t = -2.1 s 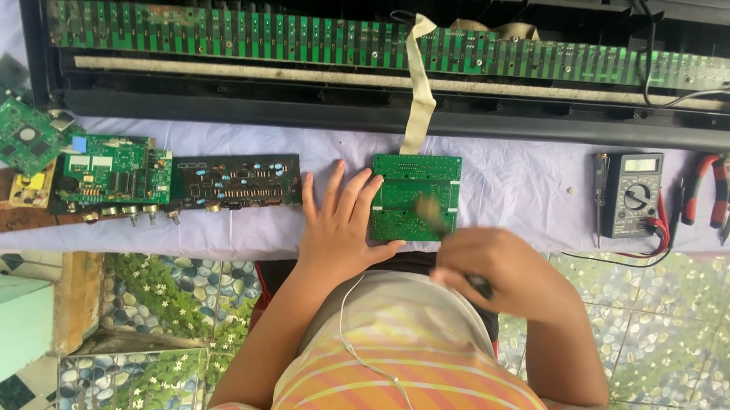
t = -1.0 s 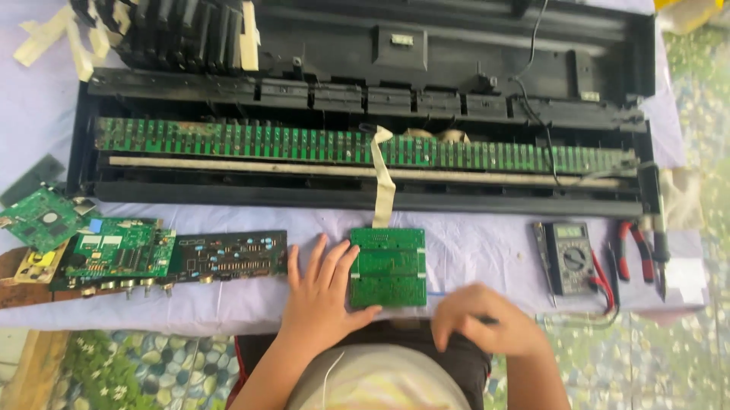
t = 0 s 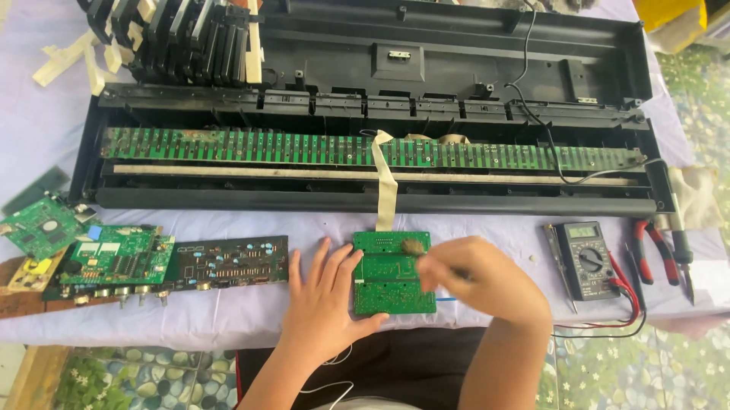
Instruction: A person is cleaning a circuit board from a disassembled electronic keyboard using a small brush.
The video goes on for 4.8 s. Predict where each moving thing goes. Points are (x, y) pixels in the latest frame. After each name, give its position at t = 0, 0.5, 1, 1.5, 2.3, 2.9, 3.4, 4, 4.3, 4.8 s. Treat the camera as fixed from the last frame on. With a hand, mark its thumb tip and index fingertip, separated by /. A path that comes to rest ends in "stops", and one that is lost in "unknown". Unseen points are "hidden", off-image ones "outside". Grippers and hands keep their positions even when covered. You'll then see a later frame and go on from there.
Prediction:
small black-handled brush: (439, 262) (457, 267) (465, 275) (448, 280) (375, 250) (407, 241) (406, 248) (415, 250) (433, 256) (450, 255)
right hand: (421, 265)/(429, 295) (451, 272)/(448, 298) (475, 284)/(462, 314) (473, 284)/(474, 314) (393, 251)/(387, 275) (428, 239)/(414, 260) (437, 233)/(419, 255) (436, 239)/(418, 265) (445, 252)/(439, 273) (467, 242)/(453, 266)

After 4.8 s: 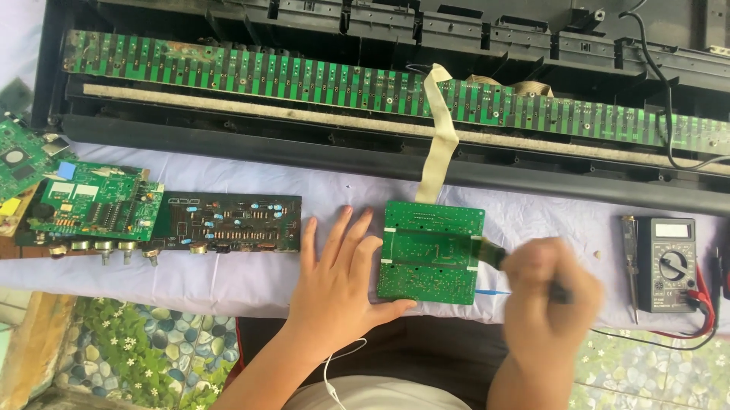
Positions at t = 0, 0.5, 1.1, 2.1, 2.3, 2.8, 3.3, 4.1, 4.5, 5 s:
small black-handled brush: (511, 264) (439, 277) (438, 292) (443, 319) (441, 291) (436, 290) (437, 308) (426, 306) (503, 289) (514, 277)
left hand: (416, 305)/(373, 249) (416, 299)/(380, 239) (415, 300)/(378, 238) (413, 299)/(378, 238) (411, 303)/(378, 238) (415, 305)/(379, 237) (407, 293)/(380, 238) (405, 308)/(379, 237) (415, 299)/(379, 238) (416, 299)/(381, 237)
right hand: (544, 255)/(509, 275) (458, 260)/(447, 298) (446, 280)/(436, 314) (420, 332)/(439, 339) (457, 292)/(434, 307) (428, 295)/(438, 312) (423, 317)/(426, 323) (422, 342)/(423, 320) (488, 283)/(489, 295) (522, 275)/(503, 285)

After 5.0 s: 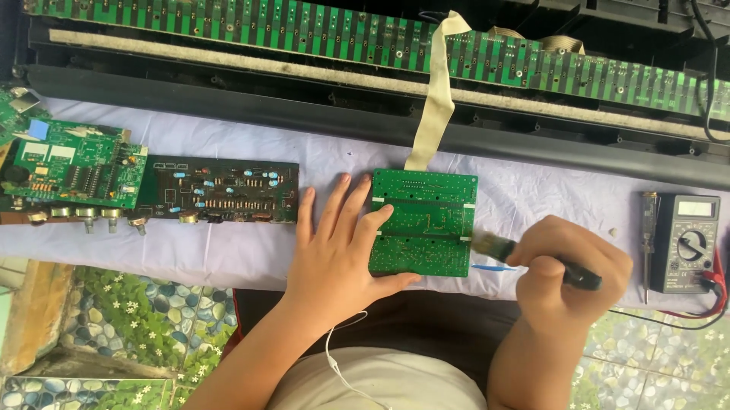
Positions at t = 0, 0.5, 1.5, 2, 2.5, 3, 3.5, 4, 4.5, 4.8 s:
small black-handled brush: (533, 260) (451, 278) (493, 281) (519, 277) (544, 272) (533, 248) (487, 231) (513, 234) (527, 245) (488, 223)
left hand: (420, 277)/(386, 211) (418, 280)/(384, 211) (422, 276)/(384, 210) (421, 277)/(385, 211) (421, 278)/(384, 211) (422, 279)/(385, 211) (423, 278)/(383, 220) (427, 275)/(391, 236) stops
right hand: (546, 259)/(517, 266) (451, 307)/(441, 291) (504, 311)/(478, 285) (531, 290)/(511, 278) (572, 252)/(531, 269) (575, 225)/(524, 244) (511, 224)/(477, 242) (548, 210)/(503, 242) (545, 237)/(513, 260) (502, 232)/(479, 238)

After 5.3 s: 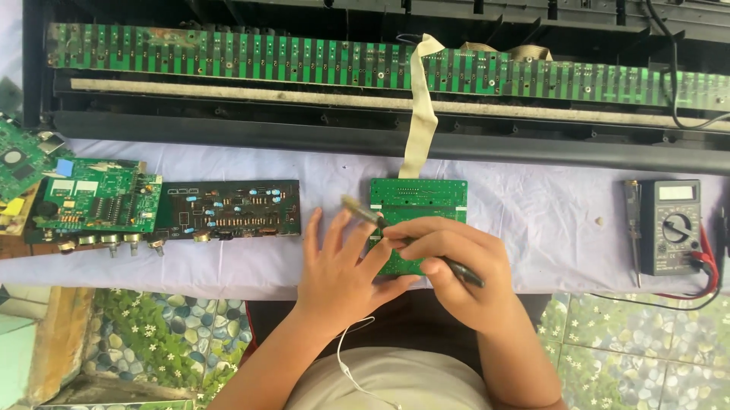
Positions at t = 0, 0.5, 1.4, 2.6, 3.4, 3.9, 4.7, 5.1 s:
small black-handled brush: (408, 241) (431, 231) (544, 212) (487, 276) (494, 303) (492, 272) (456, 261) (440, 261)
left hand: (411, 270)/(386, 244) (415, 272)/(391, 240) (420, 273)/(387, 240) (422, 270)/(388, 235) (425, 276)/(386, 223) (424, 274)/(385, 226) (423, 276)/(383, 221) (425, 276)/(376, 213)
right hand: (425, 263)/(400, 256) (437, 221)/(418, 243) (582, 187)/(538, 208) (482, 315)/(465, 302) (491, 317)/(485, 322) (493, 248)/(477, 265) (446, 267)/(446, 281) (423, 271)/(428, 277)

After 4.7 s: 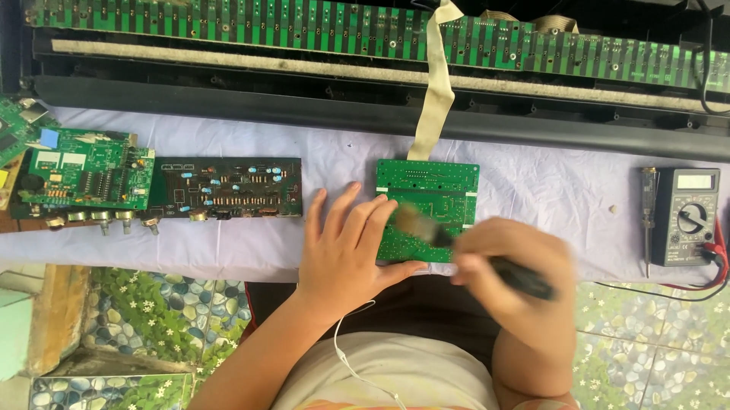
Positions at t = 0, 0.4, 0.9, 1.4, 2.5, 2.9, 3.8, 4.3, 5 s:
small black-handled brush: (470, 249) (451, 249) (544, 258) (442, 250) (533, 211) (524, 254) (429, 214) (427, 252) (428, 233)
left hand: (430, 262)/(390, 205) (433, 263)/(383, 196) (434, 263)/(384, 194) (434, 263)/(380, 190) (434, 263)/(387, 223) (433, 263)/(386, 223) (424, 260)/(393, 227) (428, 269)/(405, 251) (427, 268)/(409, 253)
right hand: (460, 256)/(458, 270) (434, 259)/(438, 265) (533, 230)/(533, 266) (431, 264)/(425, 269) (521, 199)/(511, 205) (526, 257)/(497, 255) (402, 225)/(407, 233) (404, 248)/(408, 261) (409, 236)/(413, 256)

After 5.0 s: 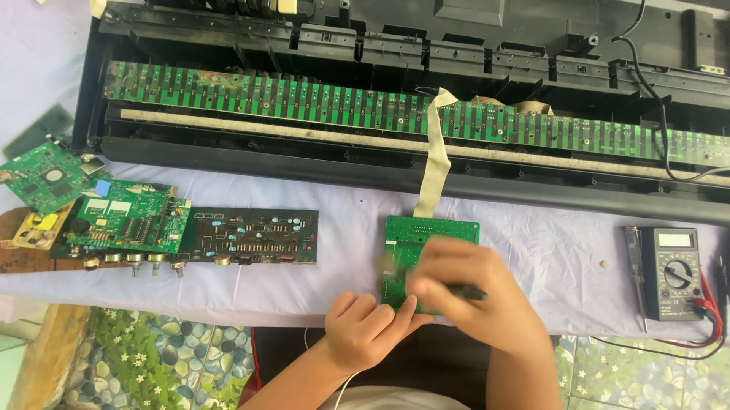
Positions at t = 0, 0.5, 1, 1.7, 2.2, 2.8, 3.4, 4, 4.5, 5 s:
small black-handled brush: (431, 279) (445, 257) (524, 240) (525, 262) (514, 243) (541, 254) (481, 247) (525, 255) (543, 313) (643, 376)
square green circuit board with ribbon cable: (430, 264) (430, 264) (430, 264) (430, 264) (430, 264) (430, 264) (430, 264) (430, 264) (433, 265) (449, 276)
left hand: (430, 316)/(413, 301) (434, 317)/(410, 303) (434, 314)/(407, 306) (434, 312)/(407, 303) (436, 311)/(408, 302) (435, 310)/(409, 301) (433, 308)/(407, 300) (436, 308)/(410, 301) (436, 307)/(417, 295) (439, 327)/(441, 296)
right hand: (414, 280)/(418, 300) (443, 250)/(426, 259) (533, 214)/(524, 220) (539, 254)/(523, 245) (533, 221)/(506, 237) (555, 226)/(532, 244) (511, 220)/(485, 240) (565, 225)/(546, 239) (537, 310)/(525, 319) outside/(654, 374)

